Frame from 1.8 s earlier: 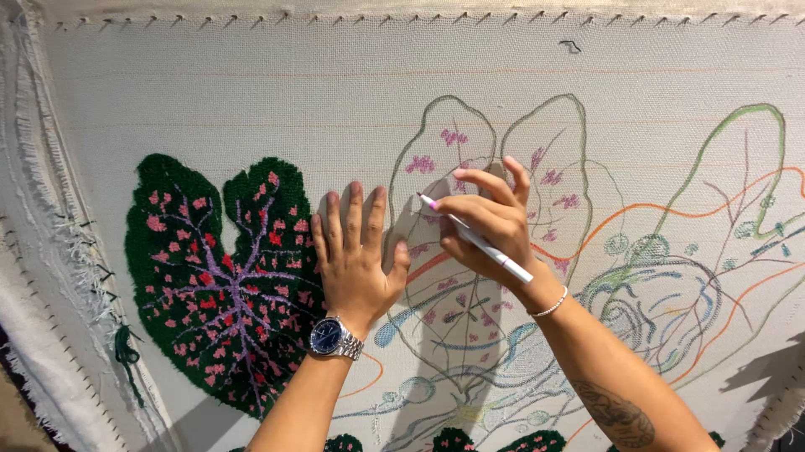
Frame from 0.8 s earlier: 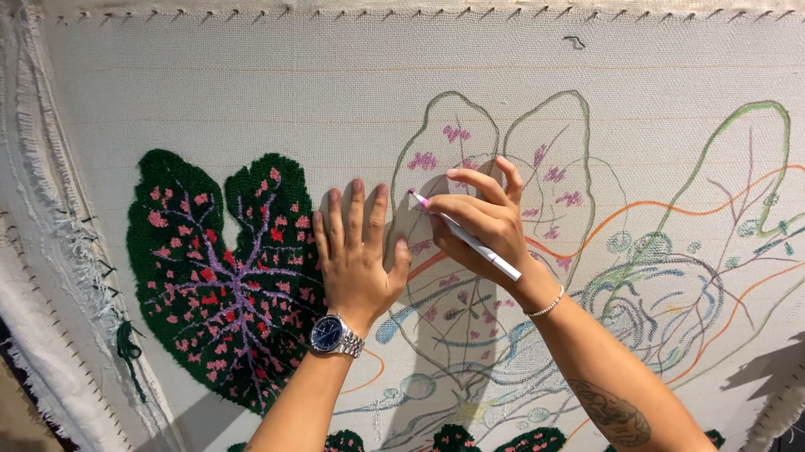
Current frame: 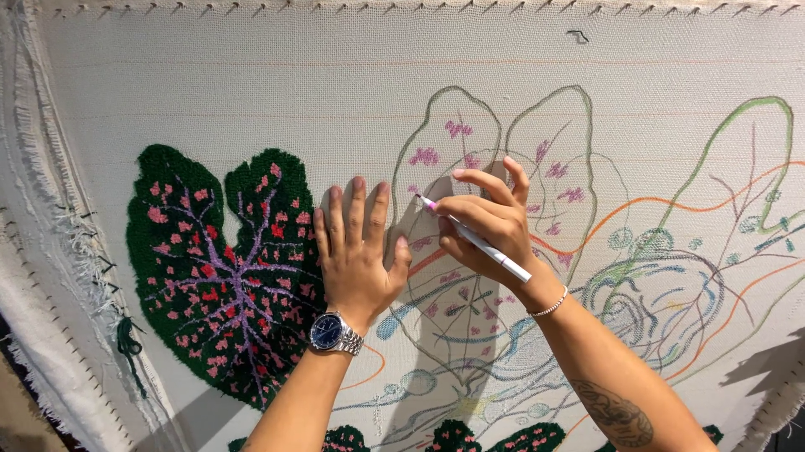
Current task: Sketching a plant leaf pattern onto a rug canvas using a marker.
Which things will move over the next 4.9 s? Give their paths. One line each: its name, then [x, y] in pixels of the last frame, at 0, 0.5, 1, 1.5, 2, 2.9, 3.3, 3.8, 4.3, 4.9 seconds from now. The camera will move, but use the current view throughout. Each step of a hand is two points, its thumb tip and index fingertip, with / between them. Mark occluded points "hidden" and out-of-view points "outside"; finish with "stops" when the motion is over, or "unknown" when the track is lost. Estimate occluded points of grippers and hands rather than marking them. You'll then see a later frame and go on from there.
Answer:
white marker with pink collar: [473, 236] [477, 232] [480, 237] [490, 283] [565, 302] [634, 334] [513, 347] [470, 340] [471, 344] [454, 325]
left hand: [401, 238]/[384, 186] [400, 241]/[384, 188] [402, 243]/[386, 190] [403, 251]/[387, 199] [399, 275]/[382, 227] [384, 307]/[367, 263] [373, 307]/[366, 265] [381, 310]/[370, 269] stops
right hand: [444, 226]/[436, 210] [444, 221]/[441, 204] [448, 224]/[444, 205] [459, 269]/[452, 254] [532, 276]/[535, 269] [607, 304]/[619, 292] [480, 327]/[481, 314] [444, 321]/[444, 311] [443, 323]/[442, 311] [428, 306]/[429, 291]

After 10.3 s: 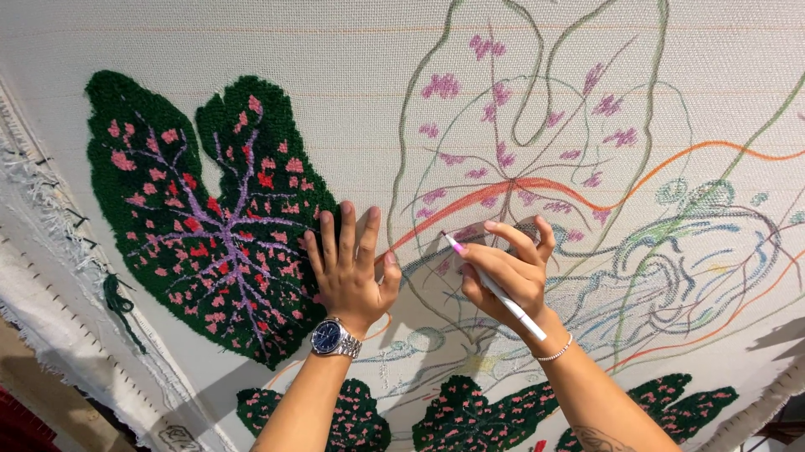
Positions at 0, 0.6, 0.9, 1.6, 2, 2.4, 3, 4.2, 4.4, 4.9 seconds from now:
white marker with pink collar: [493, 286] [496, 286] [489, 286] [486, 288] [484, 290] [488, 292] [494, 286] [491, 315] [485, 313] [489, 309]
left hand: [389, 254]/[376, 211] [389, 256]/[374, 212] [388, 254]/[375, 211] [390, 254]/[375, 210] [389, 255]/[374, 211] [389, 254]/[375, 211] [389, 255]/[374, 212] [401, 273]/[372, 228] stops
right hand: [464, 263]/[464, 253] [469, 266]/[466, 257] [458, 268]/[458, 256] [453, 268]/[454, 258] [450, 274]/[453, 263] [456, 270]/[455, 261] [462, 266]/[463, 252] [463, 296]/[459, 284] [458, 295]/[454, 282] [463, 290]/[460, 278]

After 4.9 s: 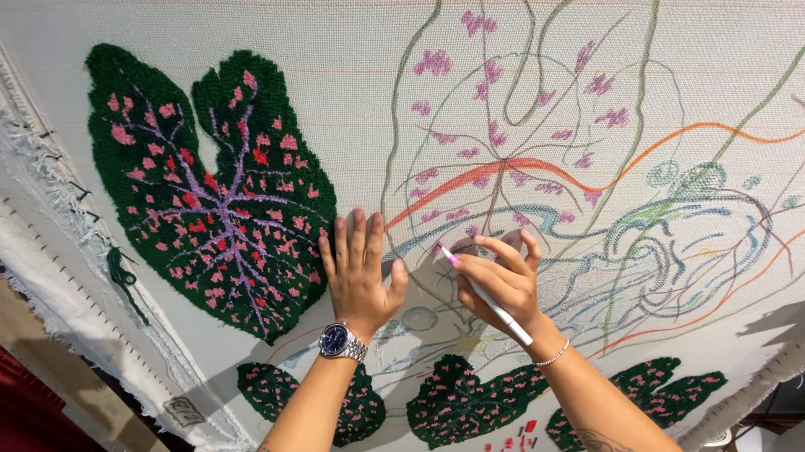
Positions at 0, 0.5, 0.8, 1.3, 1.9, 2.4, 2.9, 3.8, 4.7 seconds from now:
white marker with pink collar: [485, 295] [478, 296] [478, 301] [480, 303] [476, 298] [477, 301] [485, 308] [596, 307] [515, 333]
left hand: [397, 261]/[377, 216] [398, 261]/[377, 217] [398, 261]/[377, 217] [397, 262]/[378, 218] [398, 263]/[378, 219] [398, 264]/[378, 220] [398, 264]/[378, 221] [439, 289]/[404, 242] [437, 298]/[375, 246]
right hand: [461, 276]/[457, 264] [454, 280]/[451, 268] [453, 283]/[448, 271] [451, 290]/[451, 275] [451, 279]/[448, 271] [453, 282]/[448, 274] [458, 292]/[457, 281] [581, 281]/[578, 267] [490, 308]/[491, 296]

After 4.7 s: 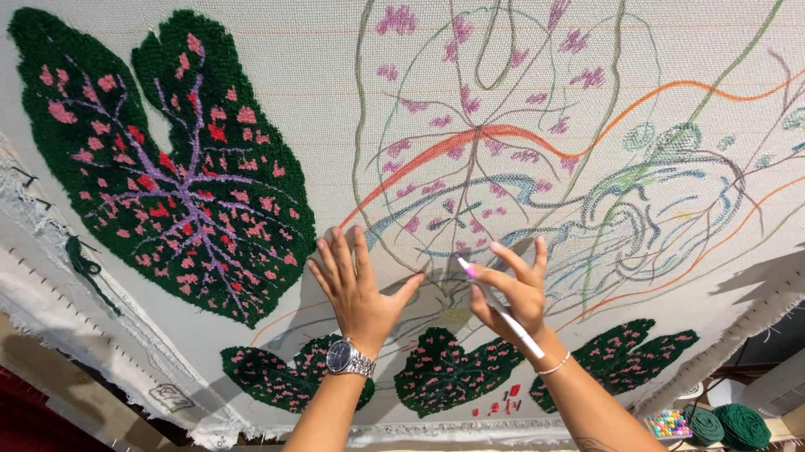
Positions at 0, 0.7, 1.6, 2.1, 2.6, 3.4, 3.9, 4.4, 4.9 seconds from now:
white marker with pink collar: [501, 308] [475, 295] [476, 295] [482, 295] [480, 293] [478, 292] [481, 292] stops
right hand: [475, 284]/[475, 273] [453, 275]/[449, 263] [453, 276]/[449, 265] [458, 276]/[456, 266] [457, 272]/[455, 263] [452, 271]/[452, 262] [455, 272]/[455, 263] [456, 268]/[454, 259] [459, 268]/[457, 256]

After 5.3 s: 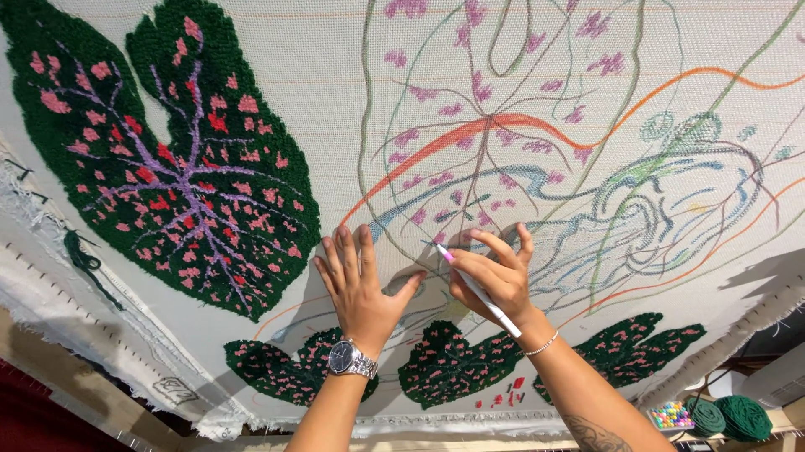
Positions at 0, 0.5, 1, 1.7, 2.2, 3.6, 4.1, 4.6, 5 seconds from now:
white marker with pink collar: [478, 290] [475, 292] [477, 293] [450, 279] [452, 280] [454, 283] [452, 283] [457, 282] [458, 282]
right hand: [453, 272]/[452, 260] [451, 277]/[452, 264] [452, 275]/[452, 265] [419, 269]/[425, 249] [422, 272]/[427, 251] [425, 274]/[430, 256] [426, 273]/[427, 258] [424, 274]/[432, 254] [429, 273]/[434, 255]

